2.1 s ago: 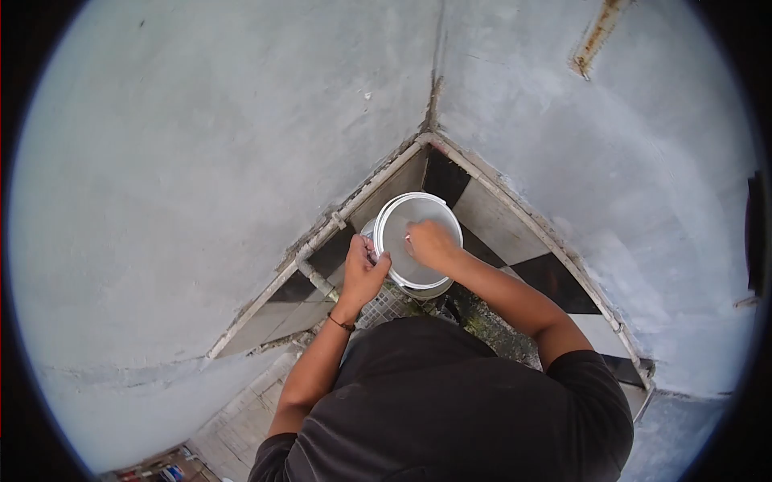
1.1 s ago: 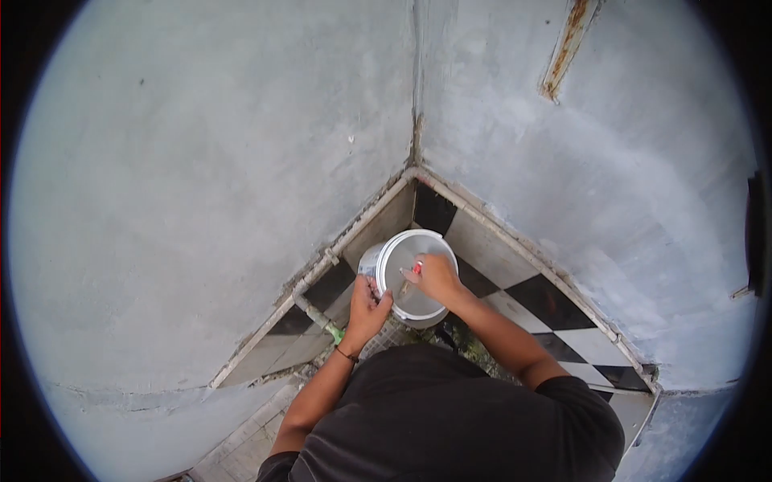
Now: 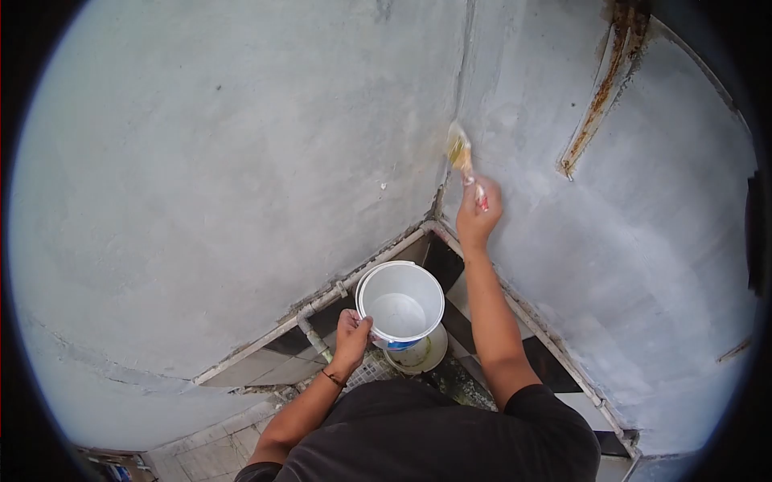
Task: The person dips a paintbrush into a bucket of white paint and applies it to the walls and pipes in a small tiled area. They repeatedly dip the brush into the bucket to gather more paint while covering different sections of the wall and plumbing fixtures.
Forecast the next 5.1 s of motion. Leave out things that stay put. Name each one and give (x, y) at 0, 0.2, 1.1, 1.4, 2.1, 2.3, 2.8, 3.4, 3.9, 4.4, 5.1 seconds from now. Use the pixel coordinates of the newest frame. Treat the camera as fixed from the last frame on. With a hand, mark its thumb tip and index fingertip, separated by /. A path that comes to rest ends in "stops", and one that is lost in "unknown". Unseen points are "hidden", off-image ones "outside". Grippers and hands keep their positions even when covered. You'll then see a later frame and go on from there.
white plastic paint bucket: (401, 304) (402, 307) (398, 307) (394, 314) (398, 320) (399, 318) (401, 320) (405, 321) (409, 323) (411, 320) (427, 326)
paintbrush with red-tipped handle: (466, 164) (466, 166) (451, 196) (451, 166) (430, 136) (436, 71) (433, 124) (450, 114) outside outside outside
left hand: (369, 316)/(362, 316) (370, 319)/(363, 318) (367, 319)/(359, 318) (365, 326)/(357, 324) (369, 329)/(361, 324) (371, 328)/(362, 323) (372, 329)/(364, 324) (373, 331)/(365, 328) (375, 332)/(367, 328) (378, 329)/(369, 324) (392, 330)/(382, 324)
right hand: (469, 188)/(473, 177) (469, 193)/(472, 180) (449, 211)/(451, 205) (434, 203)/(434, 187) (435, 151)/(432, 144) (432, 114)/(428, 103) (439, 138)/(439, 136) (444, 143)/(446, 137) outside outside (513, 23)/(524, 7)

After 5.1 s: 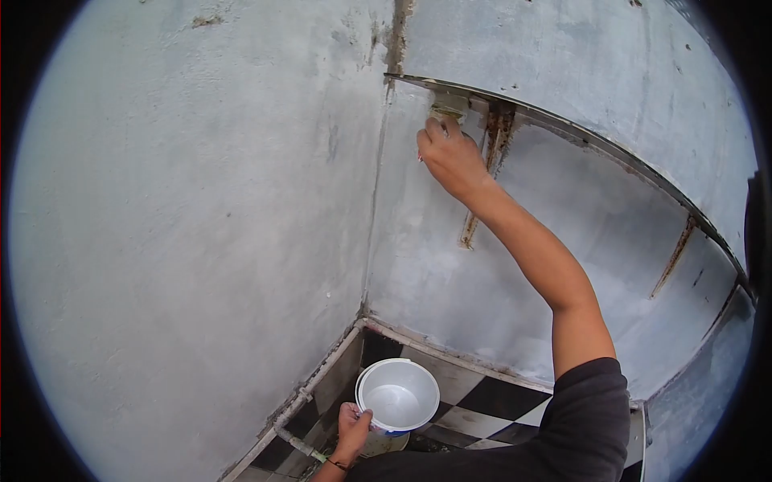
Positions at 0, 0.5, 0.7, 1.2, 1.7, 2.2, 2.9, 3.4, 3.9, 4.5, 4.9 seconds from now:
white plastic paint bucket: (398, 396) (400, 399) (402, 400) (403, 402) (402, 400) (393, 394) (382, 389) (389, 390) (394, 388) stops
paintbrush with red-tipped handle: (443, 120) (456, 128) (448, 150) (430, 218) (447, 217) (452, 249) (383, 378) (389, 383) (401, 388) (403, 383) (450, 245)
right hand: (423, 153)/(431, 141) (440, 156)/(444, 150) (439, 173)/(442, 167) (436, 212)/(438, 211) (447, 217)/(450, 217) (440, 267)/(446, 266) (389, 385)/(390, 380) (387, 385)/(394, 383) (398, 380)/(408, 379) (418, 366)/(417, 372) (472, 247)/(466, 250)

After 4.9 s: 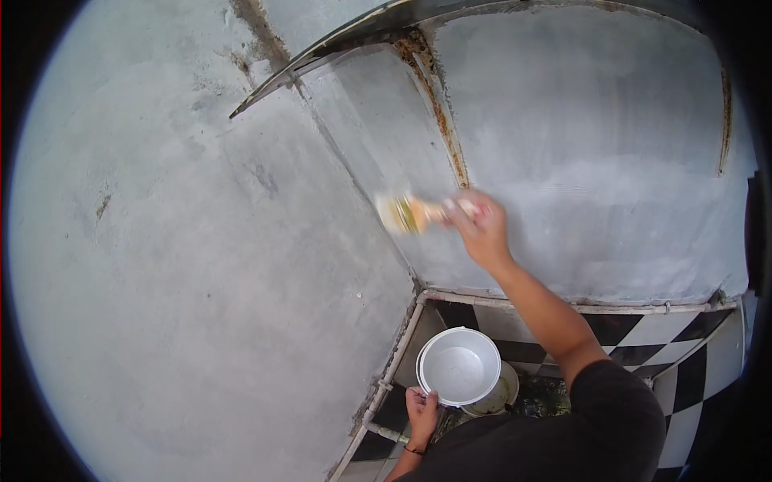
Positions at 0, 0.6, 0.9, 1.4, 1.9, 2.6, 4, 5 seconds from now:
white plastic paint bucket: (458, 366) (451, 369) (454, 368) (457, 370) (456, 374) (458, 377) (433, 399) (435, 375)
paintbrush with red-tipped handle: (422, 213) (365, 159) (327, 98) (391, 209) (373, 188) (359, 163) (414, 296) (433, 368)
left hand: (434, 389)/(426, 391) (428, 393)/(419, 395) (431, 391)/(422, 393) (434, 393)/(425, 395) (433, 397)/(424, 399) (436, 400)/(426, 401) (426, 415)/(415, 416) (420, 395)/(411, 396)
right hand: (448, 205)/(446, 209) (372, 150)/(372, 148) (341, 98)/(341, 100) (396, 193)/(404, 200) (388, 193)/(388, 191) (372, 174)/(372, 168) (415, 322)/(414, 314) (440, 372)/(438, 365)

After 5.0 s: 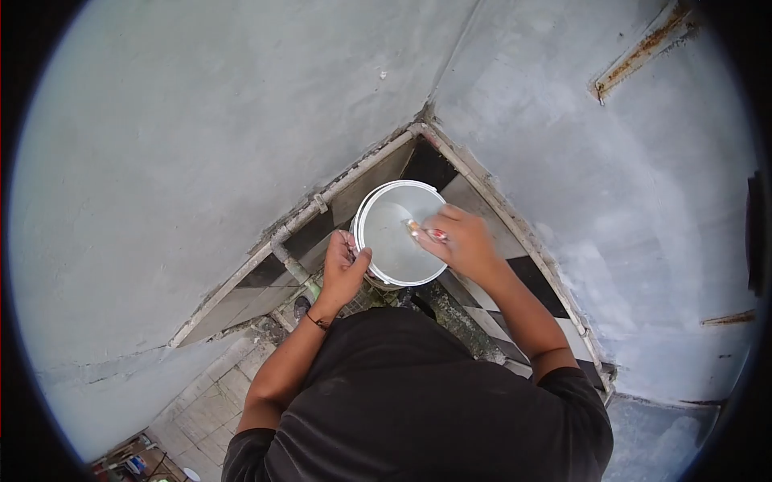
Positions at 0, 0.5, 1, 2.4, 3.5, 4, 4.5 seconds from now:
white plastic paint bucket: (403, 234) (403, 238) (408, 239) (395, 234) (398, 246) (391, 257) (384, 256)
paintbrush with red-tipped handle: (419, 229) (403, 229) (408, 245) (409, 226) (431, 147) (443, 134) (442, 131)
left hand: (370, 249)/(358, 244) (378, 254)/(365, 247) (381, 262)/(370, 252) (374, 252)/(361, 247) (362, 265)/(354, 262) (355, 275)/(347, 272) (348, 277)/(340, 276)
right hand: (424, 240)/(427, 229) (402, 231)/(412, 230) (400, 234)/(420, 233) (435, 226)/(426, 224) (445, 157)/(438, 151) (459, 139)/(449, 139) (456, 133)/(450, 132)

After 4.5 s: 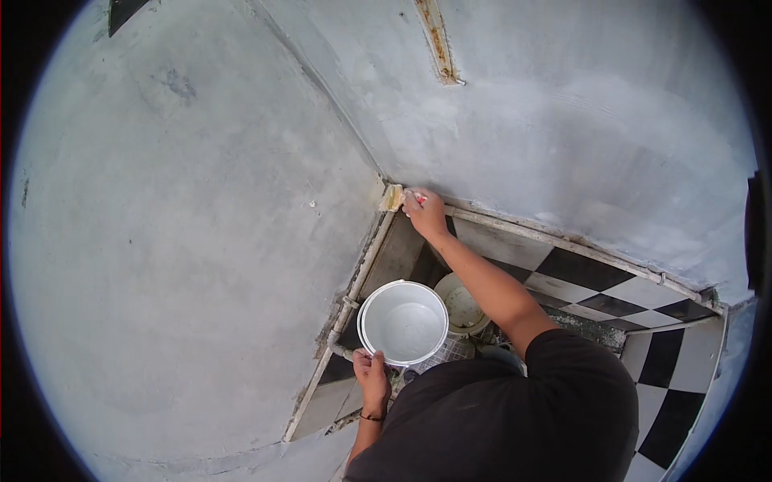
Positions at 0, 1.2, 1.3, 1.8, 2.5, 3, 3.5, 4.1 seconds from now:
paintbrush with red-tipped handle: (398, 199) (399, 188) (401, 198) (386, 157) (324, 79) (401, 208) (389, 220) (384, 252)
right hand: (409, 193)/(406, 194) (417, 193)/(413, 187) (417, 197)/(413, 192) (412, 165)/(408, 158) (359, 81)/(354, 78) (416, 208)/(411, 205) (403, 223)/(397, 220) (400, 258)/(397, 252)

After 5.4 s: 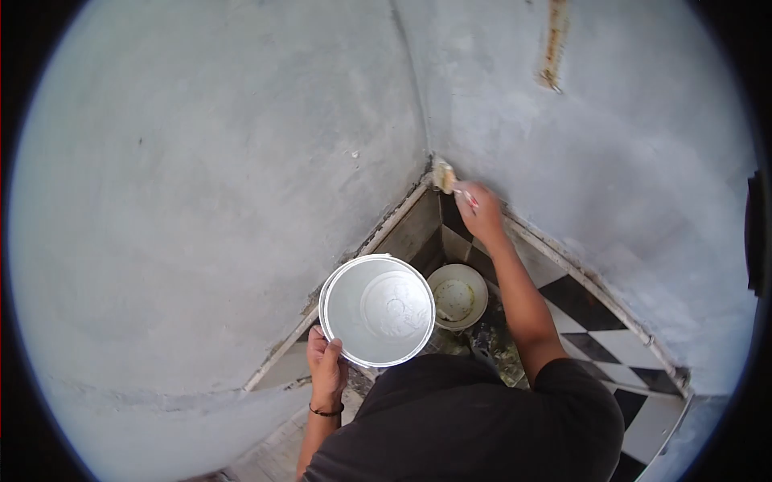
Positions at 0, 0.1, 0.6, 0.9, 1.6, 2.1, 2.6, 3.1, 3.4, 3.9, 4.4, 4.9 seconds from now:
white plastic paint bucket: (378, 310) (376, 310) (368, 317) (358, 325) (367, 335) (373, 328) (366, 329) (382, 323) (388, 316) (425, 301) (436, 303) (433, 296)
paintbrush with red-tipped handle: (452, 183) (457, 185) (420, 176) (408, 184) (408, 196) (435, 196) (461, 226) (501, 226) (494, 248) (419, 300) (428, 303) (440, 302)
left hand: (338, 337)/(332, 329) (336, 338)/(330, 330) (344, 344)/(334, 341) (348, 351)/(340, 348) (364, 356)/(353, 355) (367, 352)/(358, 350) (359, 353)/(350, 351) (367, 349)/(358, 345) (372, 341)/(362, 337) (401, 319)/(392, 316) (408, 320)/(399, 314) (411, 315)/(400, 309)
right hand: (458, 194)/(455, 185) (462, 198)/(459, 188) (422, 183)/(422, 178) (416, 190)/(418, 182) (412, 194)/(414, 187) (452, 220)/(452, 211) (468, 235)/(476, 229) (503, 255)/(504, 249) (492, 252)/(502, 245) (430, 305)/(422, 299) (434, 313)/(429, 312) (446, 300)/(441, 296)

